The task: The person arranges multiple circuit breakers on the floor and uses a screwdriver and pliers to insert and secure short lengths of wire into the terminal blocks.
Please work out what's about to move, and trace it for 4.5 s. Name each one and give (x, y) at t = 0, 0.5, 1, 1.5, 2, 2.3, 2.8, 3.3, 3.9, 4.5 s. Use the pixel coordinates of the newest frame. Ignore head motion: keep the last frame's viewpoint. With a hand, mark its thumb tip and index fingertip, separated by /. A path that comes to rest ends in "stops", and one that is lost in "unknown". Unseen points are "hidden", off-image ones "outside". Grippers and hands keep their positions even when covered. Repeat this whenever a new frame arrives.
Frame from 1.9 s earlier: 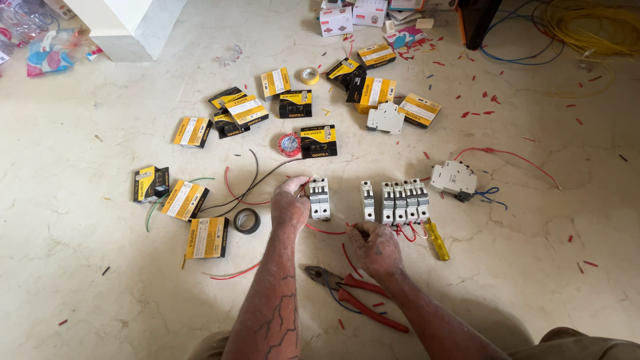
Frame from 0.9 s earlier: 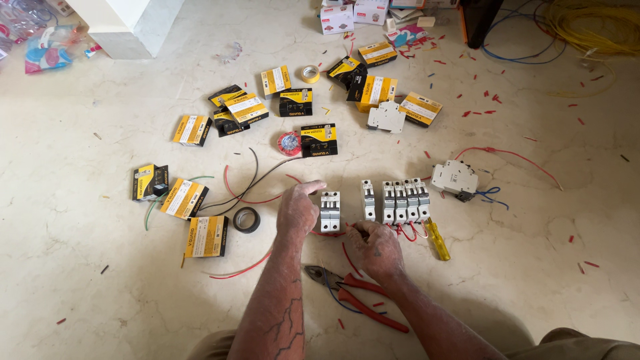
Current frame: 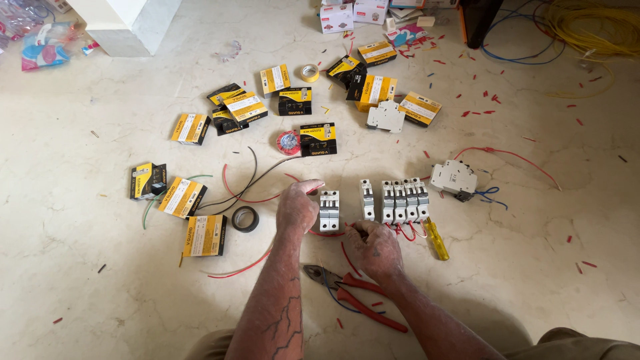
red wire with stripped ends: (326, 235) (328, 236) (330, 235) (329, 235) (329, 237) (329, 239) (328, 237) (329, 238) (327, 237) (298, 227)
left hand: (309, 205)/(320, 181) (309, 204)/(322, 184) (313, 203)/(321, 181) (313, 202)/(320, 183) (313, 204)/(319, 184) (312, 204)/(319, 186) (313, 204)/(319, 186) (314, 204)/(320, 187) (319, 194)/(325, 178) (343, 236)/(347, 204)

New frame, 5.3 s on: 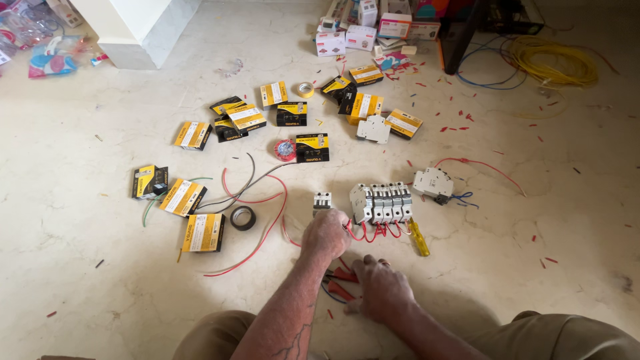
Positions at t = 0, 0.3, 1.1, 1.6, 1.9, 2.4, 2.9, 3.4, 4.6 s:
red-handled pliers: (340, 284) (341, 286) (391, 254) (388, 252) (392, 250) (405, 257) (366, 264) (375, 272) (375, 272)
yellow screwdriver: (418, 238) (418, 238) (418, 238) (418, 238) (418, 238) (418, 238) (418, 238) (418, 238) (432, 175)
red wire with stripped ends: (291, 241) (296, 246) (292, 254) (293, 252) (292, 251) (292, 253) (292, 253) (291, 254) (296, 256)
left hand: (343, 231)/(348, 231) (347, 234)/(354, 228) (347, 234)/(353, 232) (348, 231)/(353, 228) (351, 228)/(352, 227) (346, 229)/(351, 227) (348, 227)/(351, 226) (344, 230)/(347, 223) (349, 220)/(351, 220)
right hand: (346, 305)/(361, 273) (353, 310)/(358, 276) (407, 279)/(420, 268) (399, 275)/(419, 272) (400, 272)/(423, 269) (415, 281)/(436, 269) (374, 297)/(385, 265) (395, 269)/(401, 250) (430, 172)/(441, 166)

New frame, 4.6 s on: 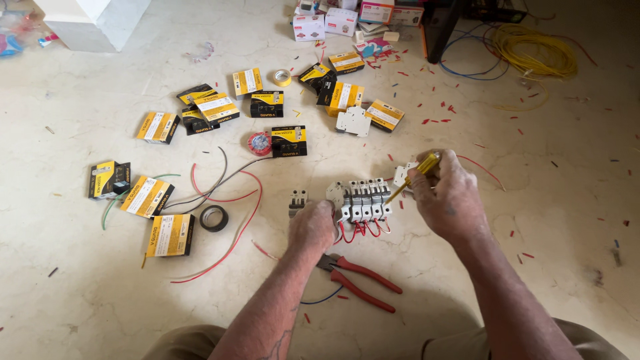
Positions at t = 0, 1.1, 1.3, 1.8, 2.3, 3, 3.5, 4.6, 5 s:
yellow screwdriver: (414, 176) (405, 188) (407, 189) (399, 188) (394, 192) (395, 194) (395, 195) (390, 197) (388, 198)
red wire with stripped ends: (272, 258) (300, 258) stops
left hand: (328, 219)/(330, 219) (385, 237)/(380, 229) (381, 231)/(379, 231) (378, 230)/(379, 233) (377, 230)/(380, 232) (386, 232)/(376, 234) (389, 234)/(377, 232) (384, 229)/(378, 229) (386, 231)/(379, 225)
right hand: (412, 171)/(424, 165) (411, 193)/(404, 183) (412, 193)/(405, 184) (397, 186)/(401, 178) (406, 158)/(400, 179) (393, 166)/(396, 197) (407, 157)/(407, 183) (379, 160)/(396, 174) (396, 192)/(395, 187)

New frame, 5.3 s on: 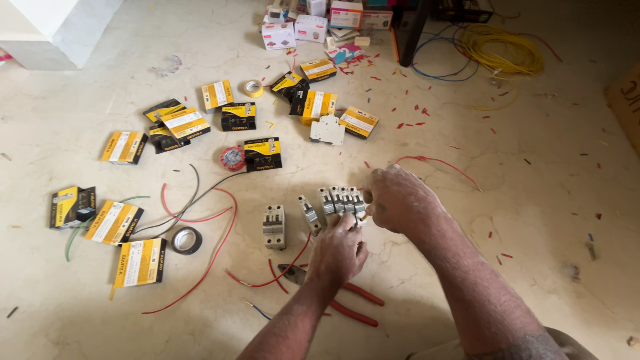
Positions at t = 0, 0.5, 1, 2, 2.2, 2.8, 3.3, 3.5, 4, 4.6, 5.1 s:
yellow screwdriver: hidden hidden hidden hidden (366, 213) hidden hidden hidden (386, 199) (375, 204) (365, 218)
looped red jumper wires: hidden hidden (354, 234) (350, 235) (350, 235) (351, 235) (357, 238) (342, 234) (362, 245) (351, 238) (348, 240)
left hand: (363, 243)/(358, 237) (362, 243)/(354, 232) (370, 242)/(346, 247) (362, 240)/(347, 242) (361, 243)/(348, 249) (359, 247)/(347, 252) (361, 245)/(349, 242) (359, 247)/(357, 245) (354, 250)/(361, 247) (361, 239)/(351, 240) (354, 235)/(344, 241)
right hand: (375, 207)/(377, 205) (372, 215)/(386, 209) (369, 211)/(379, 204) (363, 214)/(378, 205) (372, 215)/(375, 207) (375, 216)/(375, 210) (369, 214)/(376, 206) (371, 212)/(377, 206) (390, 200)/(396, 197) (380, 205)/(384, 197) (365, 220)/(368, 212)

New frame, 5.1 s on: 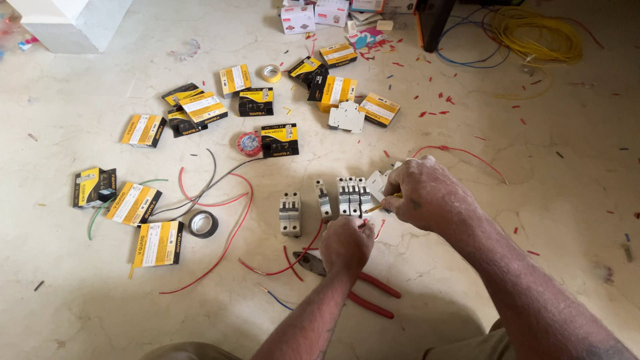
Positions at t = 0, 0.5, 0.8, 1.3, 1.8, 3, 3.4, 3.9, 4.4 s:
yellow screwdriver: (385, 203) (375, 205) (368, 206) (367, 203) (366, 200) (367, 193) (376, 190) (377, 197) (372, 208)
left hand: (372, 222)/(361, 227) (369, 221)/(363, 226) (370, 222)/(364, 229) (367, 220)/(365, 237) (361, 220)/(353, 231) (361, 217)/(367, 181) (357, 207)/(368, 181) (364, 213)/(371, 182) (369, 223)/(354, 224)
right hand: (385, 205)/(389, 198) (351, 195)/(361, 187) (376, 151)/(380, 192) (390, 163)/(392, 200) (390, 152)/(382, 187) (364, 154)/(381, 174) (379, 190)/(381, 185) (382, 196)/(384, 190) (383, 199)/(388, 198)

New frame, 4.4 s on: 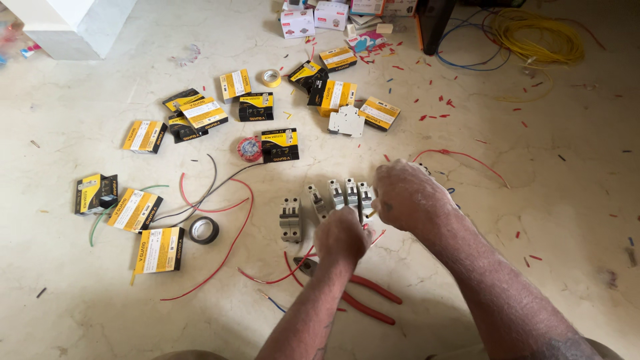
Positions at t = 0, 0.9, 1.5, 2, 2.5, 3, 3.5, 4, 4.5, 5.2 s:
yellow screwdriver: (373, 212) (379, 211) (386, 201) (372, 213) (370, 212) (365, 206) (380, 204) (361, 232) (377, 211) (372, 210)
looped red jumper wires: (367, 231) (365, 233) (364, 235) (364, 238) (366, 240) (363, 232) (366, 240) (360, 251) (363, 238) (357, 223)
left hand: (371, 227)/(355, 227) (360, 243)/(363, 234) (372, 238)/(367, 228) (367, 237)/(365, 229) (366, 240)/(366, 234) (361, 236)/(364, 230) (361, 238)/(365, 234) (343, 229)/(357, 233) (361, 235)/(365, 233) (355, 225)/(361, 221)
right hand: (384, 203)/(390, 202) (379, 198)/(400, 198) (379, 227)/(383, 217) (372, 235)/(370, 226) (375, 238)/(372, 229) (373, 229)/(370, 219) (366, 231)/(383, 244) (370, 235)/(368, 232) (369, 232)/(376, 241) (361, 229)/(360, 225)

